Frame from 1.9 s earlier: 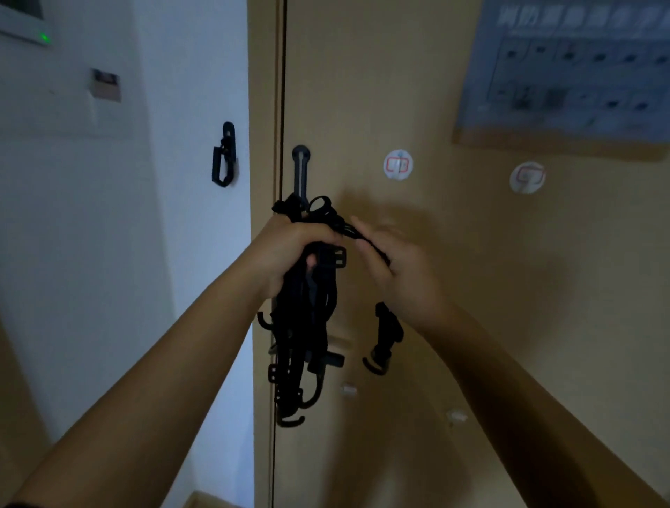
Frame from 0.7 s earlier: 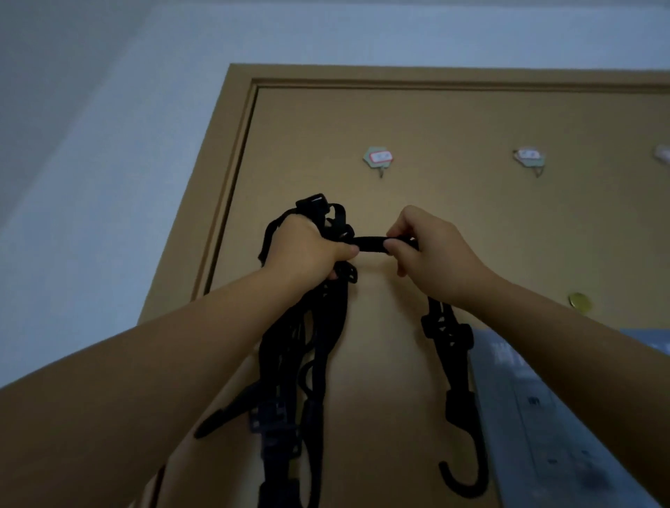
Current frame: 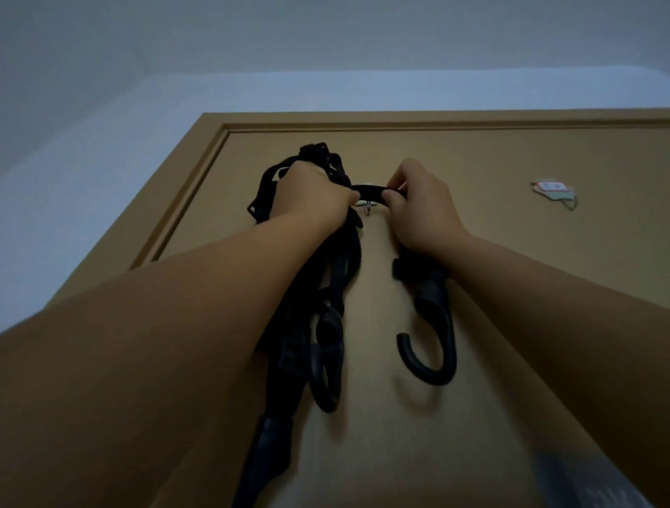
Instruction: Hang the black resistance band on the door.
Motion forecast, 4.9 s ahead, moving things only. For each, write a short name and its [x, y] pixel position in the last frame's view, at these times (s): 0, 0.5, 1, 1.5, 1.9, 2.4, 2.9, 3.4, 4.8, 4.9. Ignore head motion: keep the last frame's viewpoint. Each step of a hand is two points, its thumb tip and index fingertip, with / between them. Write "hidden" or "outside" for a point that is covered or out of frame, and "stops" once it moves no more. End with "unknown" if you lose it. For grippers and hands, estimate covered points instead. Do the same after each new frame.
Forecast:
black strap with hooks: [371, 194] [372, 211] [380, 232] stops
black strap with hooks: [293, 325] [304, 306] outside hidden hidden hidden hidden hidden hidden hidden
black strap with hooks: [283, 335] [290, 317] outside hidden hidden hidden hidden hidden hidden hidden
left hand: [358, 187]/[341, 198] [368, 213]/[352, 213] [315, 327]/[319, 360] unknown
right hand: [387, 183]/[388, 185] [382, 207]/[381, 206] [408, 310]/[411, 284] unknown

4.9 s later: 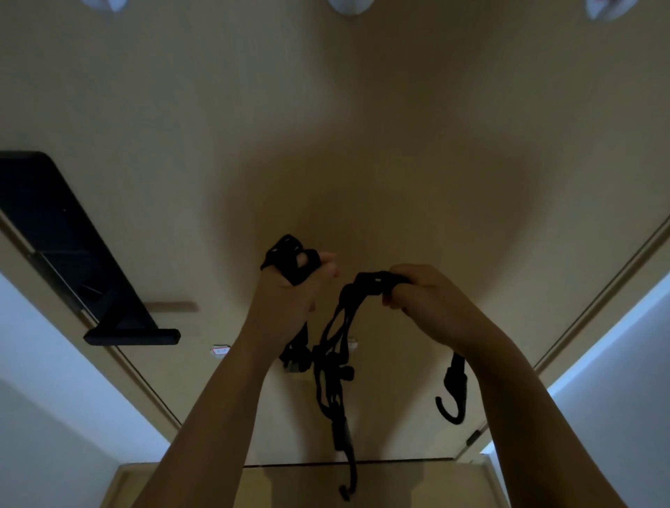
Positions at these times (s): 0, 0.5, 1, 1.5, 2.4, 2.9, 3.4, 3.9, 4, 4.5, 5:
black strap with hooks: [372, 282] [381, 259] outside outside hidden hidden hidden hidden hidden hidden hidden
black strap with hooks: [291, 260] [329, 248] outside hidden hidden hidden hidden [372, 14] [374, 98] [402, 220] [433, 223]
left hand: [331, 259]/[339, 250] [392, 285]/[373, 282] [411, 14]/[411, 8] outside unknown
right hand: [384, 294]/[387, 302] [381, 258]/[386, 261] [430, 1]/outside outside unknown

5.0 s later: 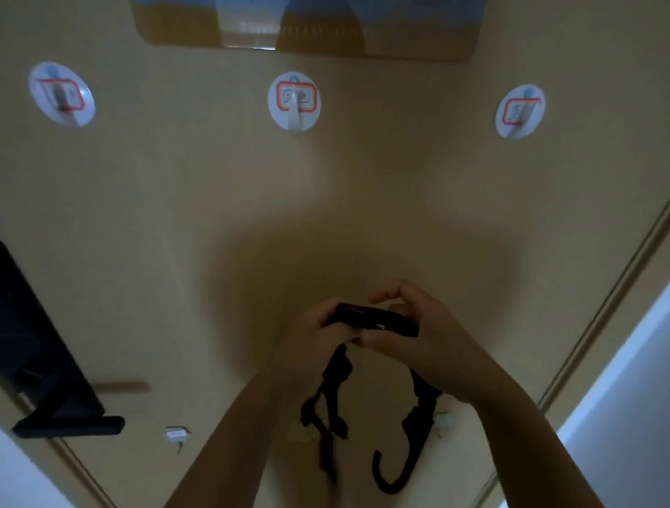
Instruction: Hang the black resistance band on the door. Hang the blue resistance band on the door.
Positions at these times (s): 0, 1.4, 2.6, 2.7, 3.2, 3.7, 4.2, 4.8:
black strap with hooks: [372, 318] outside hidden outside hidden hidden hidden hidden
left hand: [361, 325]/[366, 328] outside unknown
right hand: [356, 328]/[362, 306] outside unknown

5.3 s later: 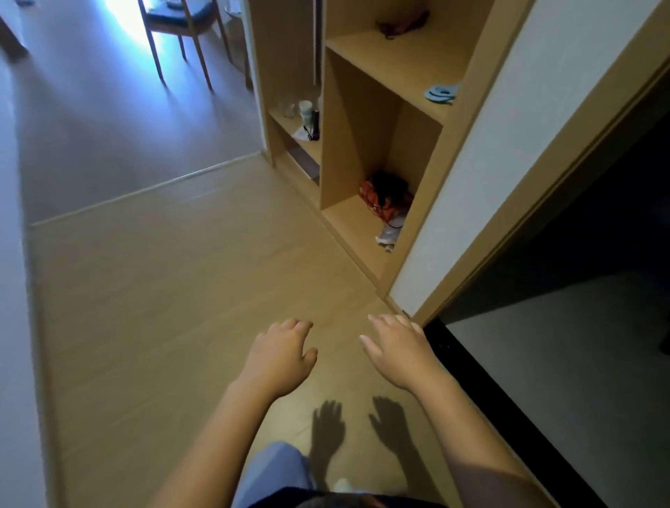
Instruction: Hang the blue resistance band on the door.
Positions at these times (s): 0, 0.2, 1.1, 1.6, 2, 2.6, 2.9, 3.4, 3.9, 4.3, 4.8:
blue resistance band: [443, 94] [443, 94] [443, 94] [443, 94] [443, 94] [462, 68] [452, 48] [446, 32] [442, 21] [441, 23] [435, 19]
blue resistance band: [443, 96] [443, 96] [443, 96] [443, 96] [443, 96] [459, 68] [450, 48] [443, 32] [440, 21] [438, 24] [432, 19]
left hand: [318, 340]/[312, 312] [296, 279]/[293, 252] [344, 107]/[348, 102] [390, 63]/[395, 62] [428, 64]/[436, 69] [442, 60]/[454, 61] [446, 55]/[459, 50] [442, 36]/[439, 24] [435, 29]/[437, 22] [438, 22]/[436, 18] [433, 25]/[436, 6]
right hand: [361, 330]/[367, 308] [333, 269]/[340, 256] [362, 106]/[370, 102] [392, 63]/[402, 58] [448, 67]/[464, 64] [453, 70]/[456, 74] [441, 52]/[443, 51] [434, 38]/[437, 39] [444, 15]/[447, 14] [440, 29]/[453, 17] [433, 24]/[434, 18]

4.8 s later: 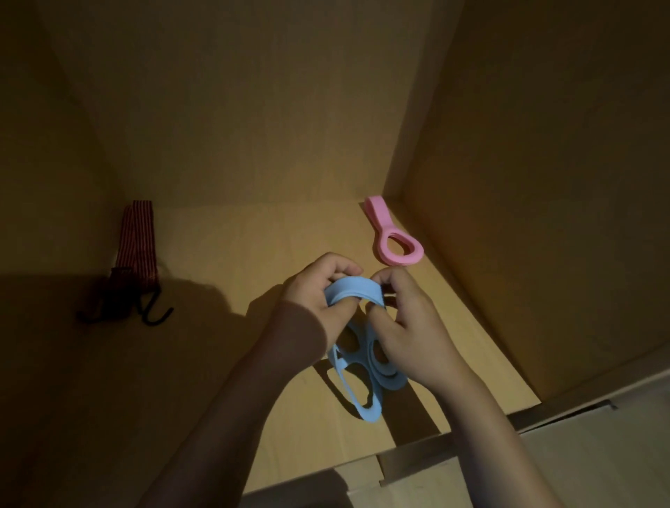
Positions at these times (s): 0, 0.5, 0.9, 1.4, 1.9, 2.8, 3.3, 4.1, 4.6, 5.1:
blue resistance band: [355, 287] [409, 297] [642, 423] outside hidden outside outside hidden hidden hidden
blue resistance band: [355, 294] [408, 303] [632, 426] outside hidden hidden hidden outside hidden hidden
left hand: [360, 297]/[365, 278] [422, 318]/[415, 308] outside unknown
right hand: [364, 299]/[361, 292] [433, 308]/[430, 303] outside outside unknown

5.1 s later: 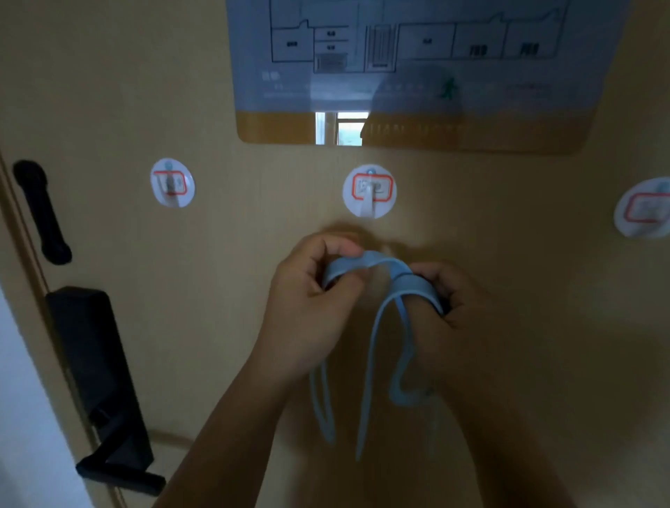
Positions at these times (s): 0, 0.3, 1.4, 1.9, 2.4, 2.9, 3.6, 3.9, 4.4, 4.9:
blue resistance band: [366, 260] [357, 204] [362, 204] [380, 213] [380, 213] [380, 213] [380, 213] [380, 213] [380, 213] hidden
blue resistance band: [415, 286] [408, 243] [410, 234] [428, 257] [581, 279] outside [659, 213] [660, 226] [660, 226] hidden
left hand: [377, 269]/[368, 255] [353, 199]/[365, 185] [349, 193]/[353, 198] [368, 237]/[356, 206] [576, 318]/[585, 274] [649, 234]/[668, 225] [648, 198]/[617, 214] [614, 264]/[601, 244] [442, 407]/[436, 351] unknown
right hand: [399, 295]/[393, 283] [396, 246]/[386, 237] [401, 229]/[394, 241] [417, 258]/[407, 235] [563, 277]/[558, 284] outside outside [669, 265]/[665, 251] [508, 390]/[511, 357] unknown

